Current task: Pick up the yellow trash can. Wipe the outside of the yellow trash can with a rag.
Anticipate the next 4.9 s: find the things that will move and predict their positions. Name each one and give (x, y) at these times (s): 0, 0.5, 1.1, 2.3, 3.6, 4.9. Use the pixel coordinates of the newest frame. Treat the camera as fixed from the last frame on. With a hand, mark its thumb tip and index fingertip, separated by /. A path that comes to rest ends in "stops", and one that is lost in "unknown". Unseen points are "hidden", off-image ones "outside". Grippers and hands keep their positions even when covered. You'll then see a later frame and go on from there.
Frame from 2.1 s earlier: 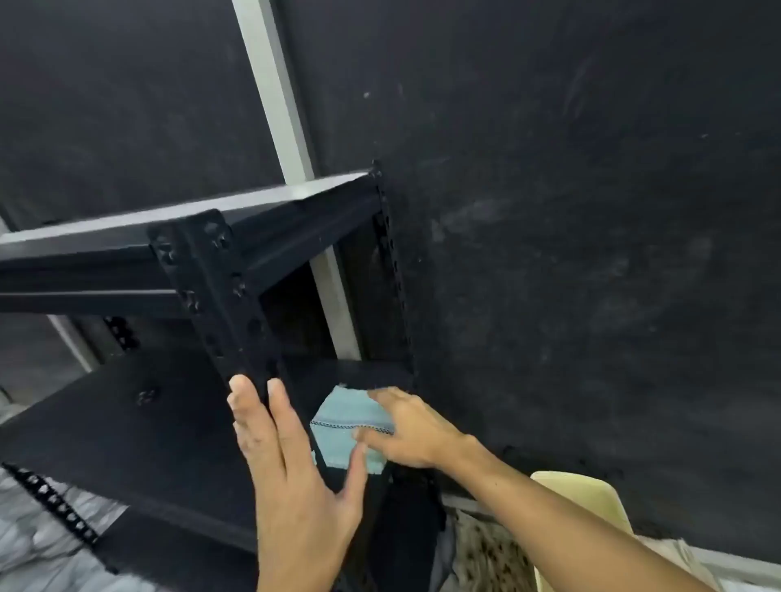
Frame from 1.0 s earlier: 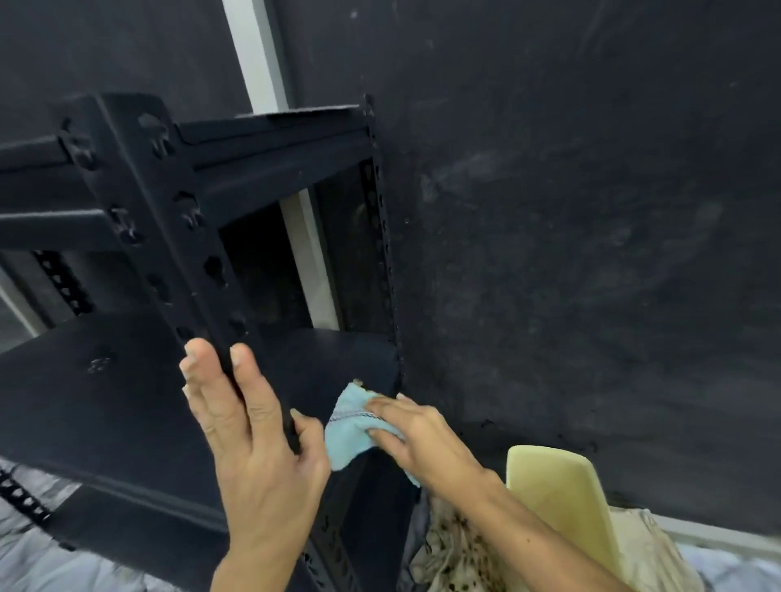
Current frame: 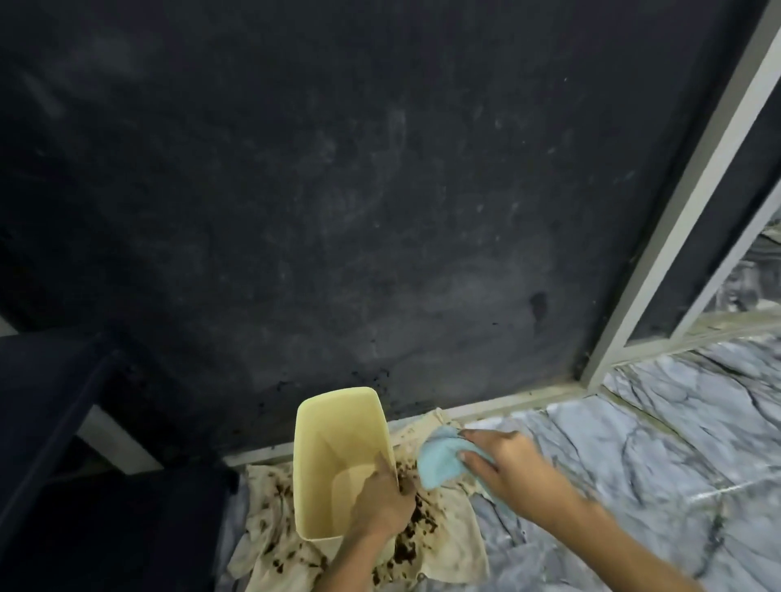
light blue rag: (451, 460) (431, 449) (347, 486) (376, 507) (372, 511) (384, 460)
yellow plastic trash can: (344, 474) (321, 488) (308, 503) (305, 502) (302, 505) (328, 501)
left hand: (410, 472)/(379, 449) (358, 510)/(356, 486) (326, 522)/(336, 496) (310, 530)/(319, 510) (308, 534)/(318, 520) (330, 480)/(335, 498)
right hand: (460, 451)/(454, 444) (438, 436)/(439, 438) (337, 495)/(346, 459) (359, 492)/(366, 469) (366, 511)/(370, 482) (373, 453)/(369, 427)

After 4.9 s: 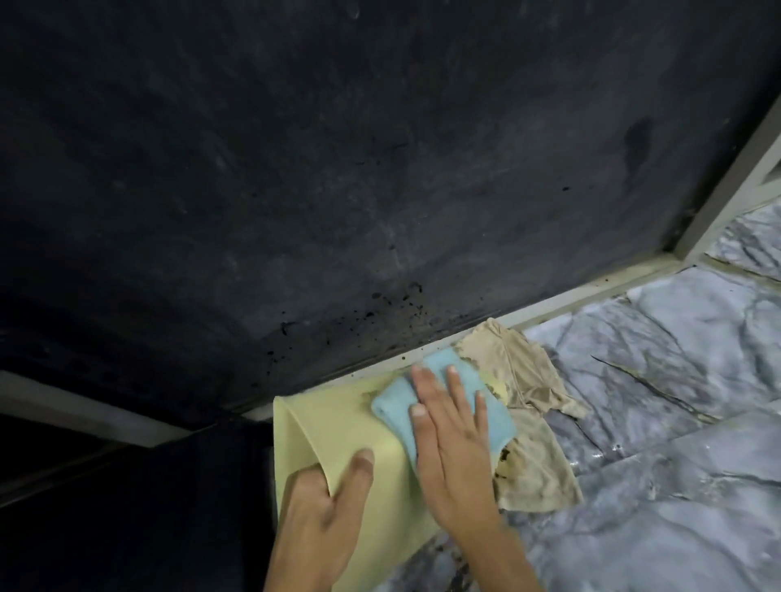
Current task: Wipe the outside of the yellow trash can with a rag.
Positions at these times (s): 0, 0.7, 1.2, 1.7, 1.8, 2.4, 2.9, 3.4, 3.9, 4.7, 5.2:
light blue rag: (439, 410) (377, 429) (382, 439) (427, 435) (484, 435) (465, 448) (410, 423) (472, 422) (408, 449) (403, 429) (433, 425)
yellow plastic trash can: (372, 470) (385, 473) (383, 481) (390, 470) (386, 469) (388, 467) (385, 480) (389, 496) (420, 479) (411, 483) (414, 487)
left hand: (367, 452)/(380, 477) (357, 490)/(361, 482) (351, 500)/(358, 488) (368, 482)/(371, 481) (383, 478)/(381, 487) (361, 483)/(363, 481) (371, 491)/(367, 483) (347, 421)/(345, 447) (394, 514)/(400, 484) (386, 505)/(375, 477) (384, 516)/(379, 490)
right hand: (422, 405)/(409, 368) (338, 415)/(346, 377) (340, 432)/(341, 392) (398, 421)/(393, 384) (450, 398)/(451, 372) (427, 442)/(434, 400) (370, 417)/(364, 386) (447, 397)/(437, 417) (376, 441)/(362, 410) (377, 418)/(375, 383) (407, 410)/(406, 382)

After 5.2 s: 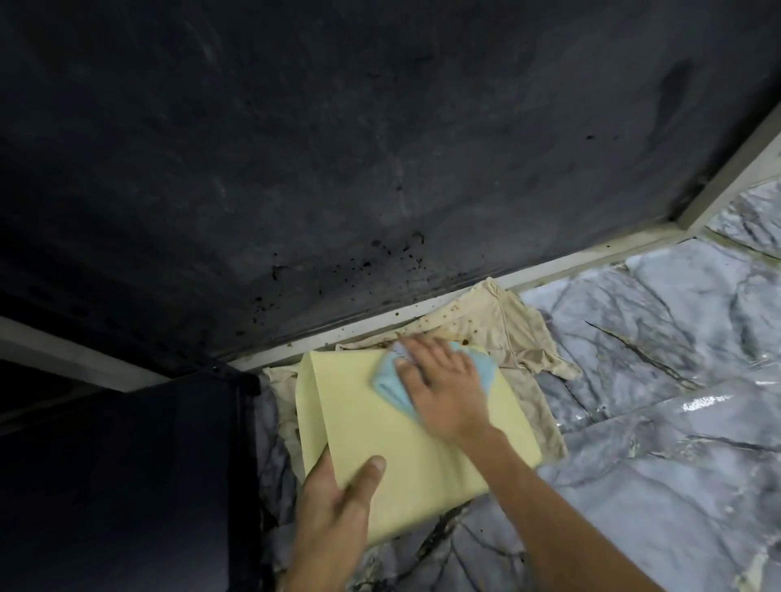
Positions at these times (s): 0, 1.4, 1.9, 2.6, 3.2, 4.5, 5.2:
light blue rag: (430, 378) (399, 373) (470, 376) (474, 370) (444, 362) (415, 388) (492, 382)
yellow plastic trash can: (409, 437) (412, 437) (414, 430) (400, 407) (400, 407) (403, 431) (397, 458)
left hand: (378, 464)/(373, 440) (390, 460)/(372, 426) (367, 321)/(328, 340) (386, 417)/(384, 410) (383, 418)/(378, 415) (363, 435)/(364, 405) (364, 491)/(372, 455)
right hand: (404, 362)/(403, 335) (377, 360)/(374, 332) (469, 363)/(470, 338) (451, 342)/(439, 316) (413, 345)/(407, 316) (388, 368)/(382, 340) (513, 361)/(497, 368)

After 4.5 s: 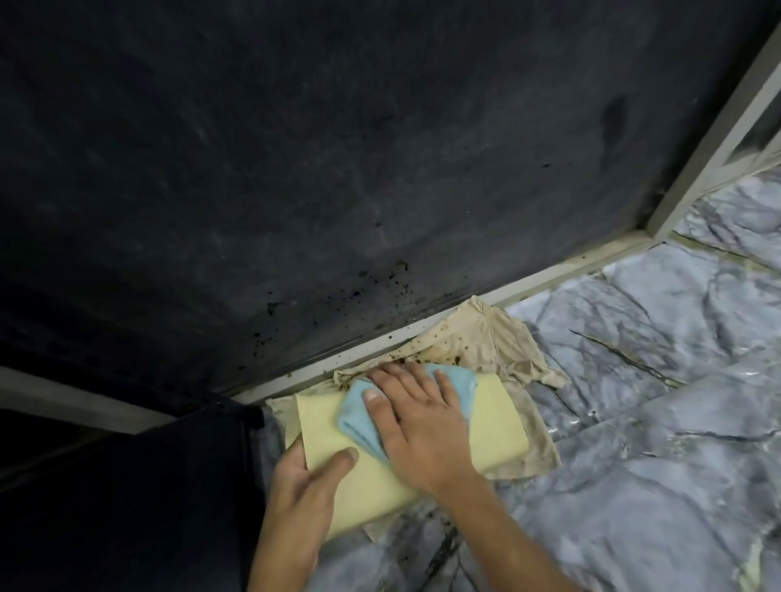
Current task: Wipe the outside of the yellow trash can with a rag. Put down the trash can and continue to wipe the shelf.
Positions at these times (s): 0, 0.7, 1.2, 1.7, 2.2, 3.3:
light blue rag: (405, 408) (479, 396) (544, 362) (464, 332) (398, 423) outside
yellow plastic trash can: (397, 449) (390, 475) (391, 396) (388, 387) (385, 376) (385, 376)
left hand: (359, 455)/(359, 427) (362, 507)/(368, 474) (404, 451)/(420, 431) unknown
right hand: (377, 391)/(373, 365) (496, 375)/(484, 382) (582, 340)/(558, 333) (484, 304)/(460, 291) (424, 349)/(351, 340) outside

